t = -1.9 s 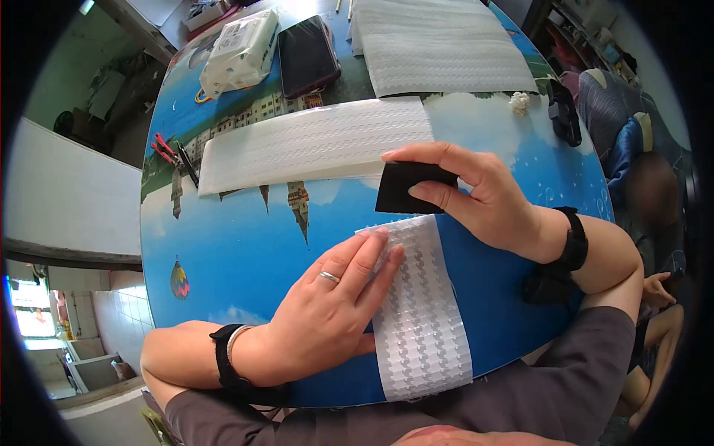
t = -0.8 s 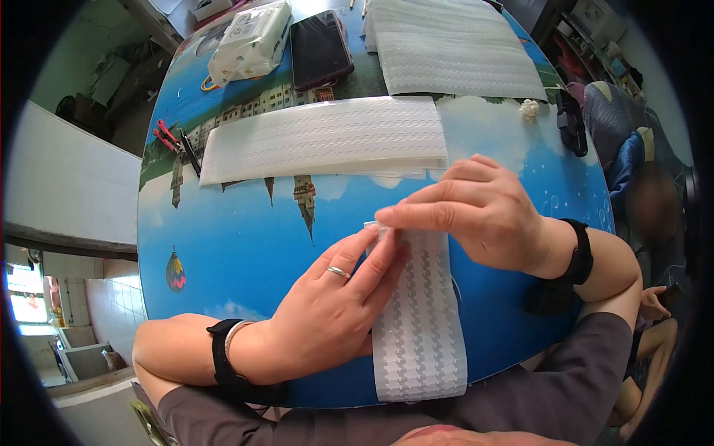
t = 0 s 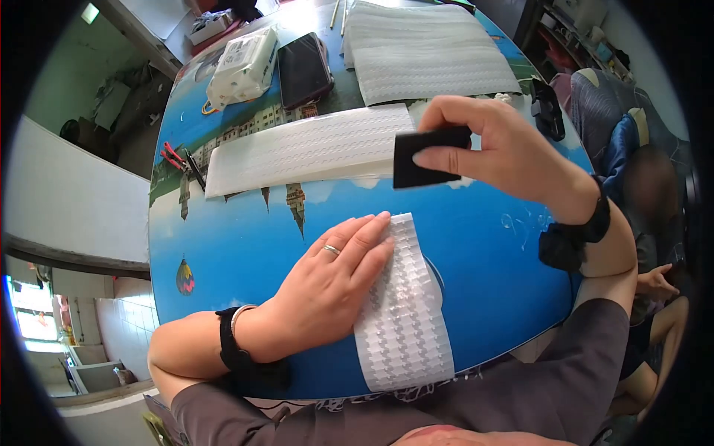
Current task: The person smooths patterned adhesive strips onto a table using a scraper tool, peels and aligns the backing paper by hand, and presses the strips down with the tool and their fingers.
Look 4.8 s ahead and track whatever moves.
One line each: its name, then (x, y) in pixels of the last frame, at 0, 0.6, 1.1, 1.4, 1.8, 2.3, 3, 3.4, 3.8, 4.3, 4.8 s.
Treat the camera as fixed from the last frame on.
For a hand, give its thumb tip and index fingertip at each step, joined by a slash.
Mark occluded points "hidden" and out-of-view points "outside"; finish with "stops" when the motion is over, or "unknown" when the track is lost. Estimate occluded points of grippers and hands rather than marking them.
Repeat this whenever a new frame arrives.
black square scraper: (431, 157) (452, 299) (454, 296) (455, 295) (457, 293) (378, 207) (367, 214) (355, 233) (366, 217) (361, 226) (372, 219)
left hand: (366, 286)/(391, 235) (379, 291)/(397, 231) (376, 306)/(406, 246) (373, 305)/(402, 245) (379, 310)/(403, 243) (372, 308)/(403, 253) (377, 311)/(407, 255) (374, 314)/(408, 256) (378, 314)/(410, 255) (378, 315)/(410, 256) (375, 316)/(402, 252)
right hand: (422, 165)/(423, 144) (457, 302)/(440, 278) (459, 304)/(448, 283) (459, 301)/(450, 278) (461, 298)/(448, 277) (395, 211)/(348, 189) (392, 211)/(340, 198) (387, 225)/(338, 219) (386, 220)/(336, 211) (387, 216)/(338, 207) (396, 215)/(352, 209)

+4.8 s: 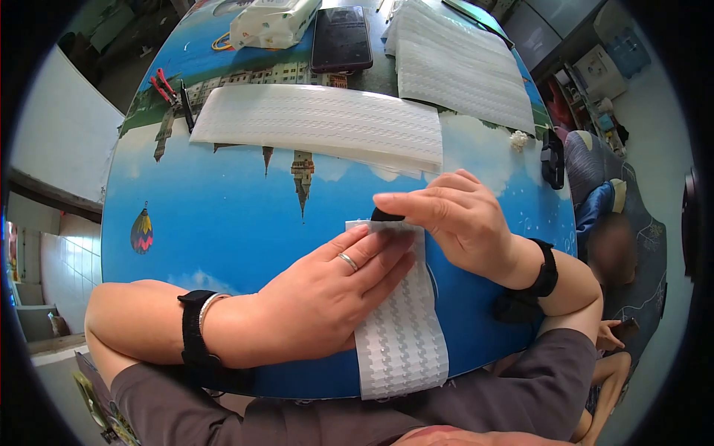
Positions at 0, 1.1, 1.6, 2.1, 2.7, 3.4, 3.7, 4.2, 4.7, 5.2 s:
black square scraper: (394, 215) (402, 209) (399, 202) (389, 215) (474, 224) (456, 305) (455, 306) (472, 299) (470, 219) (469, 208)
white houndstooth adhesive strip: (398, 311) (397, 309) (402, 309) (404, 310) (395, 291) (398, 298) (400, 304) (398, 308) (399, 316) (387, 303)
left hand: (363, 316)/(411, 256) (363, 315)/(409, 255) (371, 320)/(417, 257) (373, 319)/(417, 257) (371, 293)/(405, 227) (374, 305)/(419, 235) (367, 308)/(417, 241) (363, 300)/(412, 251) (365, 297)/(409, 260) (367, 267)/(415, 248)
right hand: (415, 216)/(381, 199) (419, 207)/(393, 179) (404, 213)/(376, 187) (408, 209)/(374, 190) (473, 240)/(459, 218) (443, 307)/(432, 284) (444, 308)/(429, 284) (473, 300)/(466, 279) (465, 221)/(462, 201) (430, 249)/(408, 215)

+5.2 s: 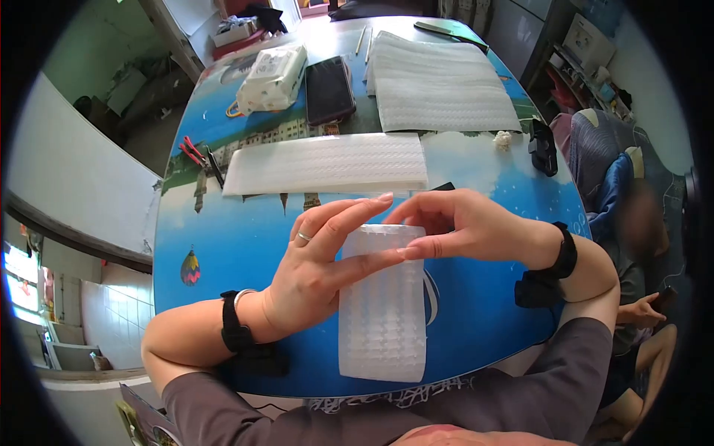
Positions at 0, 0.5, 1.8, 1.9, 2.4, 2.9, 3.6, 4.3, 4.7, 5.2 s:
black square scraper: (442, 191) (442, 191) (442, 191) (442, 191) (442, 191) (442, 191) (442, 191) (442, 191) (433, 211) (387, 221)
white houndstooth adhesive strip: (383, 301) (392, 301) (394, 296) (395, 295) (395, 292) (404, 287) (402, 290) (409, 310) (397, 307) (402, 308)
left hand: (366, 276)/(397, 252) (372, 241)/(379, 228) (362, 228)/(374, 227) (361, 226)/(373, 224) (359, 226)/(370, 225) (359, 223)/(368, 219) (362, 228)/(366, 220) (356, 307)/(398, 275) (372, 324)/(398, 270) (381, 329)/(405, 263)
right hand: (408, 251)/(393, 228) (400, 239)/(390, 228) (403, 217)/(394, 222) (404, 214)/(395, 221) (398, 222)/(389, 218) (402, 215)/(394, 215) (403, 220)/(394, 217) (414, 245)/(420, 235) (447, 215)/(443, 177) (410, 224)/(389, 210)

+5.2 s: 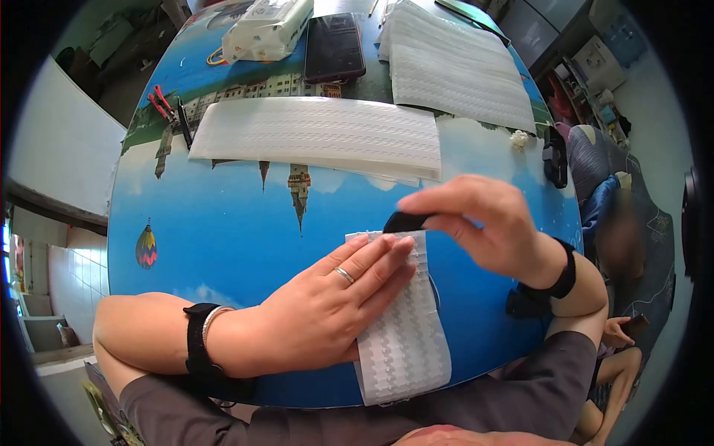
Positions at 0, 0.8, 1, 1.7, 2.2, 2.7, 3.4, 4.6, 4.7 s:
black square scraper: (409, 221) (371, 225) (354, 234) (362, 232) (396, 211) (387, 225) (393, 221) (371, 216) (373, 221)
right hand: (428, 224)/(408, 205) (402, 230)/(363, 211) (396, 238)/(354, 226) (400, 230)/(360, 219) (414, 216)/(385, 190) (417, 222)/(391, 208) (419, 219)/(387, 202) (412, 224)/(381, 214) (413, 227)/(377, 215)

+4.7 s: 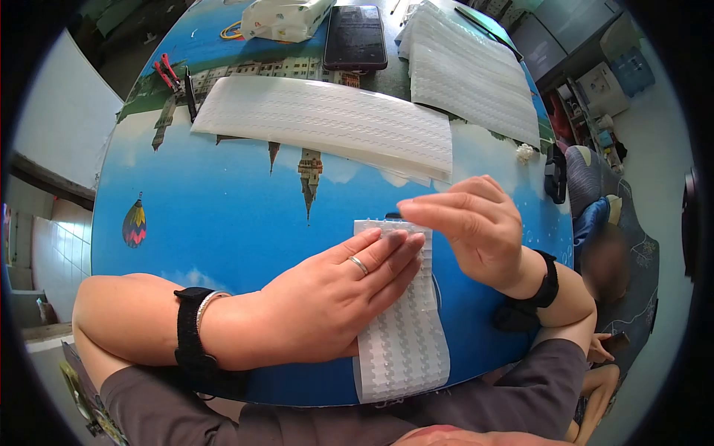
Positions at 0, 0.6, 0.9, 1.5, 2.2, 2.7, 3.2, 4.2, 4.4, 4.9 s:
black square scraper: (396, 215) (399, 214) (401, 214) (457, 178) (483, 188) stops
white houndstooth adhesive strip: (400, 312) (401, 313) (401, 313) (396, 311) (369, 311) (401, 308) (385, 302) (409, 313) stops
right hand: (428, 226)/(396, 210) (420, 220)/(398, 195) (423, 217)/(398, 196) (450, 173)/(444, 137) (470, 188)/(405, 206) (454, 221)/(439, 189) (438, 237)/(410, 183) (434, 229)/(402, 198) (434, 230)/(404, 198) (423, 231)/(402, 218)

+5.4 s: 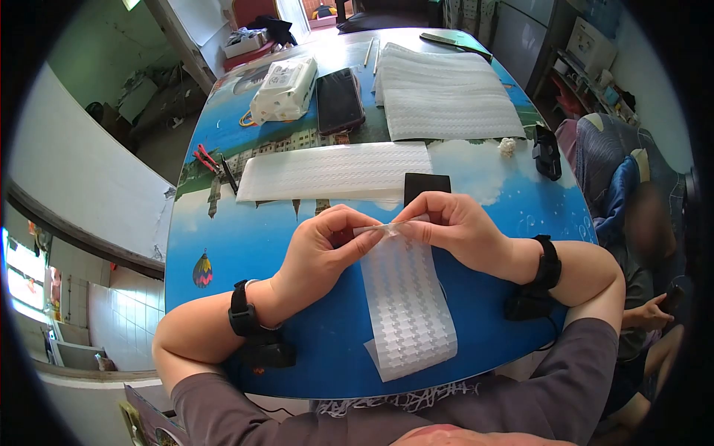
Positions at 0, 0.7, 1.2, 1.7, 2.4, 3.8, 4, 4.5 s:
black square scraper: (427, 190) (427, 190) (427, 190) (427, 190) (427, 190) (373, 229) stops
white houndstooth adhesive strip: (406, 298) (397, 293) (404, 290) (392, 287) (424, 317) (409, 312) stops
left hand: (375, 237)/(379, 231) (366, 227)/(378, 220) (363, 224)/(378, 215) (359, 219)/(374, 212) (362, 322)/(412, 284) (391, 330)/(414, 264) stops
right hand: (404, 230)/(395, 229) (409, 223)/(397, 217) (412, 212)/(404, 214) (414, 219)/(414, 220) (423, 251)/(438, 250) (403, 238)/(368, 224) (398, 240)/(361, 227) (403, 230)/(370, 215)

